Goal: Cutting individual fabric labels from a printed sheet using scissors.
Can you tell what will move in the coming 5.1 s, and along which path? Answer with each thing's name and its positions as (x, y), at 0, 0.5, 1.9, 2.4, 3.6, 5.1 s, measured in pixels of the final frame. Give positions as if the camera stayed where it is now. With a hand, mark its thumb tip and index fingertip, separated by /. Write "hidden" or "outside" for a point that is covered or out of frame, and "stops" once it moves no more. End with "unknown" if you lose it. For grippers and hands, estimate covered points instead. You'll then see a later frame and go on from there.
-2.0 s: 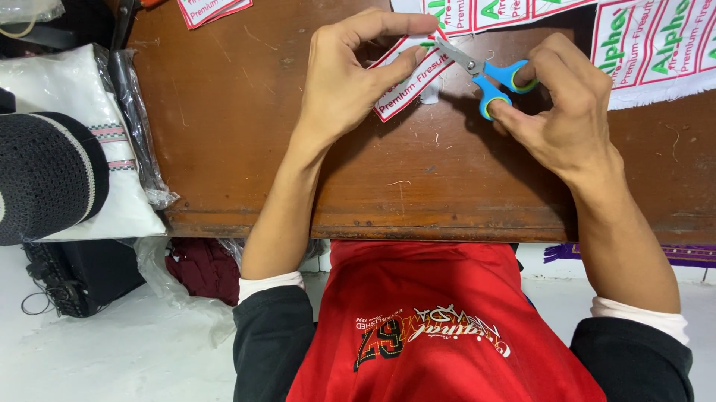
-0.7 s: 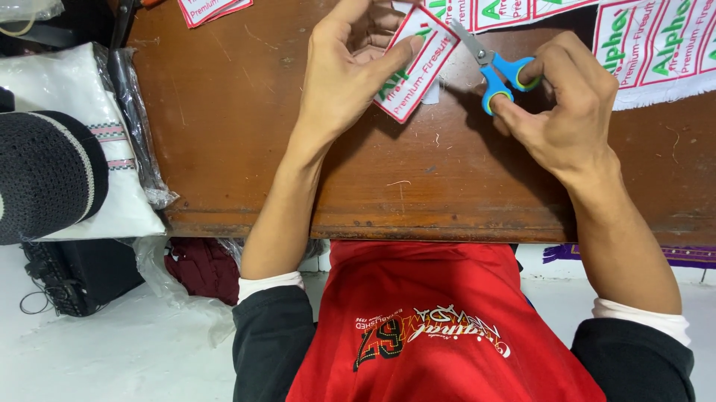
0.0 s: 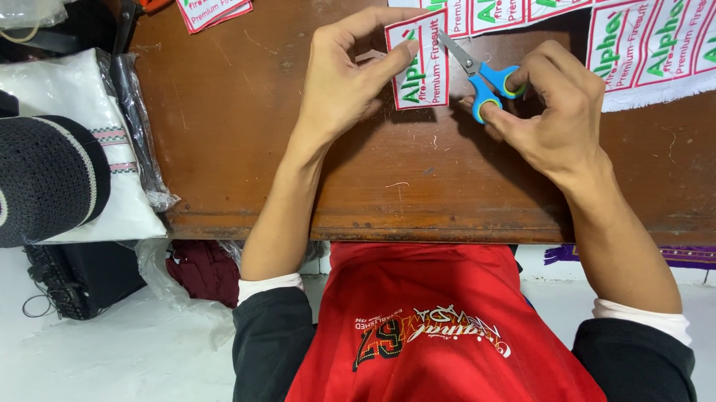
blue-handled scissors: (478, 74) (513, 61) (510, 61) (473, 105) (476, 99) (512, 59)
cut Alpha fabric label: (418, 60) (448, 91) (453, 88) (433, 70) (433, 78) (467, 76)
left hand: (413, 45)/(424, 19) (452, 69)/(444, 34) (462, 72)/(459, 70) (432, 44)/(432, 43) (434, 51)/(434, 50) (411, 37)/(414, 24)
right hand: (494, 98)/(515, 92) (478, 90)/(523, 89) (479, 90)/(526, 92) (473, 143)/(478, 151) (479, 133)/(483, 146) (481, 89)/(530, 99)

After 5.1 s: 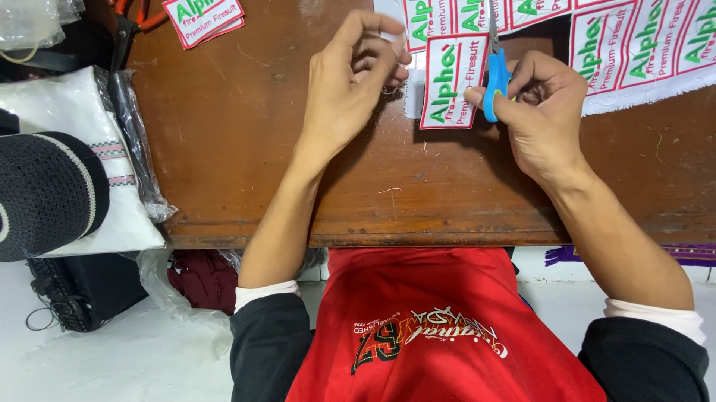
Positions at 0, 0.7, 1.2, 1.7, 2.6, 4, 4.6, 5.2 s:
blue-handled scissors: (496, 65) (495, 72) (487, 77) (497, 68) (465, 99) (456, 105) (464, 100) (465, 99)
cut Alpha fabric label: (453, 83) (446, 90) (446, 90) (434, 92) (413, 80) (415, 45) stops
left hand: (396, 47)/(398, 35) (453, 91)/(448, 71) (449, 85)/(447, 79) (442, 84)/(443, 80) (415, 67)/(417, 69) (407, 40)/(413, 37) (409, 44)/(414, 33) (410, 45)/(415, 37)
right hand: (468, 95)/(514, 103) (476, 99)/(513, 111) (480, 105)/(505, 117) (465, 93)/(502, 103) (460, 127)/(469, 141) (466, 125)/(469, 159) (479, 117)/(477, 156) (486, 108)/(482, 156)

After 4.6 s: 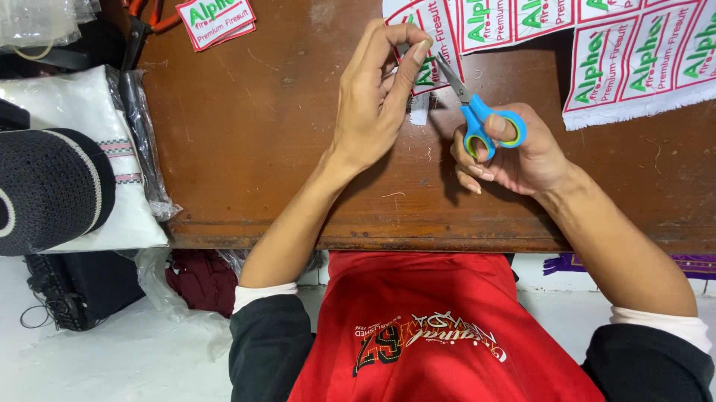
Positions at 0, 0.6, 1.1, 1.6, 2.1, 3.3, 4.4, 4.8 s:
blue-handled scissors: (472, 107) (474, 105) (479, 106) (500, 73) (514, 64) (494, 88) (483, 98) (482, 99)
cut Alpha fabric label: (426, 47) (428, 48) (425, 46) (453, 74) (462, 58) (419, 55) (424, 66) (423, 68)
left hand: (421, 52)/(426, 42) (422, 53)/(427, 45) (419, 50)/(424, 41) (443, 72)/(452, 67) (391, 60)/(403, 55) (422, 82)/(430, 39) (418, 93)/(435, 50) (420, 93)/(434, 52)
right hand: (487, 123)/(483, 161) (494, 115)/(488, 161) (495, 124)/(494, 160) (470, 102)/(505, 118) (482, 89)/(525, 111) (500, 106)/(534, 87) (490, 114)/(522, 100) (489, 113)/(525, 101)

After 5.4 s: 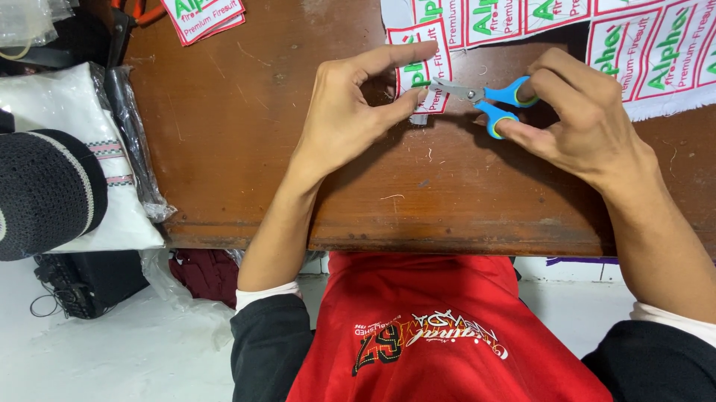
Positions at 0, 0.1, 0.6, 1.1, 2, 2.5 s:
blue-handled scissors: (486, 98) (485, 99) (484, 98) (502, 86) (526, 60) (528, 68)
cut Alpha fabric label: (420, 68) (420, 68) (421, 69) (426, 55) (472, 58) (465, 84)
left hand: (420, 93)/(431, 51) (420, 95)/(431, 51) (414, 95)/(431, 53) (417, 95)/(436, 31) (475, 104)/(465, 77) (482, 108)/(481, 85)
right hand: (492, 118)/(528, 100) (494, 118)/(528, 102) (494, 114)/(530, 105) (485, 114)/(531, 98) (494, 102)/(548, 95) (499, 106)/(551, 108)

